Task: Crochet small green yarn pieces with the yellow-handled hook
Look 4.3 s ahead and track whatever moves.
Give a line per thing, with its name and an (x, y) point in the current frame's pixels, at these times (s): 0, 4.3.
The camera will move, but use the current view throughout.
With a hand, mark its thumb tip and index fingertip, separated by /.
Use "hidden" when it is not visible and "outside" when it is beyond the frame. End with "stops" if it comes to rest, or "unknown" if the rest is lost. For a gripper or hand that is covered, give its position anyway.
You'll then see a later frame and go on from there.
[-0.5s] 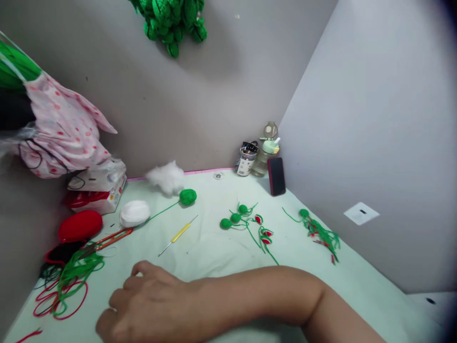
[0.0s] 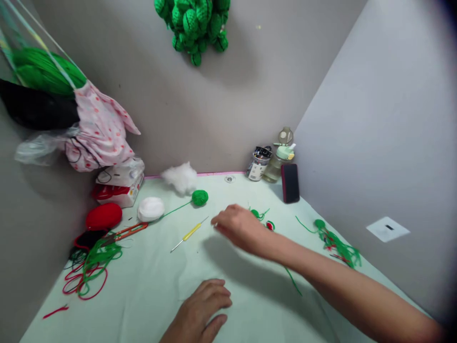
right hand: (219, 225)/(217, 231) (230, 176)/(231, 173)

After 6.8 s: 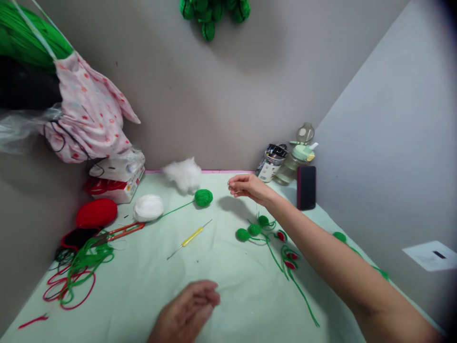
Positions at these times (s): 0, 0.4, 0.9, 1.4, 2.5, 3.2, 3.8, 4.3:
metal key ring with pin: (231, 188) (190, 280) (182, 279) (185, 280) (186, 278) (201, 314) outside outside
small metal key ring: hidden (198, 281) (196, 280) (199, 279) (237, 179) stops
left hand: (203, 290)/(208, 281) (190, 277)/(188, 281) (187, 273)/(184, 282) (188, 275)/(184, 284) (188, 276)/(184, 285) (203, 304)/(198, 316) outside outside
right hand: (225, 182)/(226, 184) (192, 279)/(186, 288) (195, 290)/(191, 279) (199, 293)/(195, 280) (233, 165)/(232, 165) (198, 325)/(200, 301) outside outside

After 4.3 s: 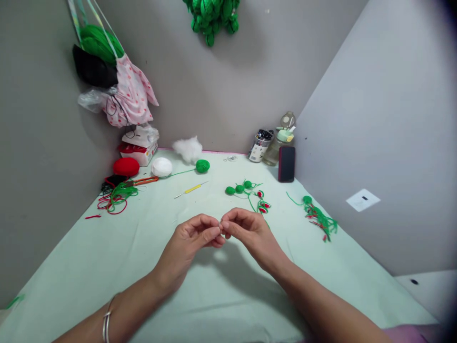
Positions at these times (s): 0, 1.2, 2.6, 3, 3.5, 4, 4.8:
right hand: (219, 222)/(222, 229) (219, 230)/(214, 221) (219, 233)/(207, 225) (221, 230)/(212, 232) (212, 239)/(217, 232) (217, 235)/(208, 223) (217, 238)/(207, 229)

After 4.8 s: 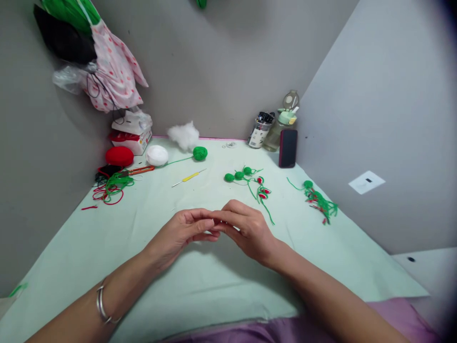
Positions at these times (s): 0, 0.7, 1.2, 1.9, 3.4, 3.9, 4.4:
right hand: (215, 224)/(205, 216) (216, 223)/(208, 217) (216, 224)/(207, 218) (213, 227)/(205, 217) (210, 226)/(209, 231) (209, 227)/(209, 235) (206, 228)/(207, 232)

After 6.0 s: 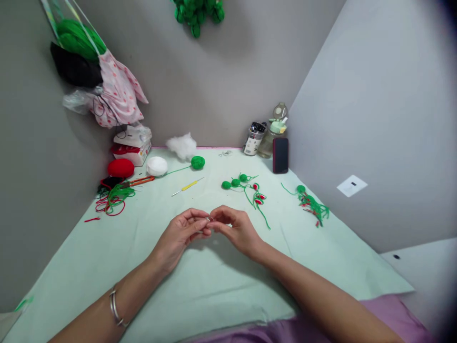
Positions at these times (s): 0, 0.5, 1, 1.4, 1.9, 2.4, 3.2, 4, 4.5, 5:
yellow-handled crochet hook: (189, 186) (189, 186) (189, 186) (189, 186) (189, 186) (185, 189) (190, 211) (219, 190) (229, 180) (229, 163)
orange thread snips: (141, 181) (141, 181) (141, 181) (141, 181) (141, 181) (141, 181) (141, 181) (143, 163) (116, 172) (152, 185)
loose coil of green yarn: (120, 195) (120, 195) (120, 195) (120, 195) (120, 195) (120, 195) (158, 207) (148, 189) (169, 188) (168, 187)
metal key ring with pin: (210, 219) (210, 227) (210, 227) (201, 224) (194, 221) (192, 224) stops
left hand: (211, 219)/(207, 218) (213, 221)/(208, 230) (211, 220)/(209, 229) (200, 209)/(198, 221) (187, 223)/(190, 225) (130, 205)/(135, 197) (178, 220)/(186, 214) (141, 167)/(140, 171) (132, 170)/(125, 174) (145, 176)/(140, 178)
right hand: (206, 223)/(207, 222) (206, 223)/(211, 227) (206, 221)/(214, 229) (211, 205)/(215, 219) (210, 211)/(214, 221) (195, 188)/(180, 186) (184, 216)/(186, 217) (204, 195)/(207, 200) (221, 181)/(218, 185) (183, 198)/(179, 203)

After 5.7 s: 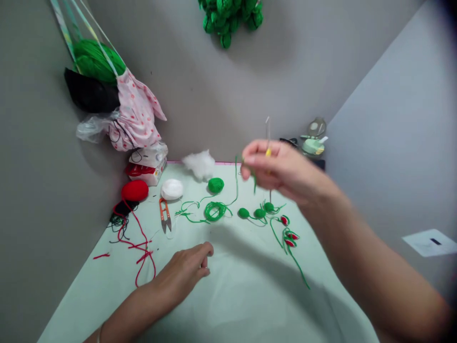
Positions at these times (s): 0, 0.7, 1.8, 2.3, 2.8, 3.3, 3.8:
yellow-handled crochet hook: (268, 155) (282, 251) (280, 241) (279, 243) (291, 251) (308, 277) (308, 296)
loose coil of green yarn: (215, 211) (222, 209) (224, 206) stops
metal key ring with pin: (228, 264) (248, 254) (236, 234) (248, 247) (242, 237) (243, 233) (247, 237)
left hand: (207, 271)/(212, 266) (253, 246)/(247, 258) (241, 222)/(233, 235) (253, 237)/(247, 252) (245, 224)/(240, 232) (247, 230)/(241, 236) (253, 235)/(245, 240)
right hand: (242, 159)/(251, 162) (253, 252)/(255, 251) (255, 239)/(257, 238) (255, 244)/(258, 241) (292, 220)/(270, 240) (274, 256)/(270, 251) (277, 272)/(263, 259)

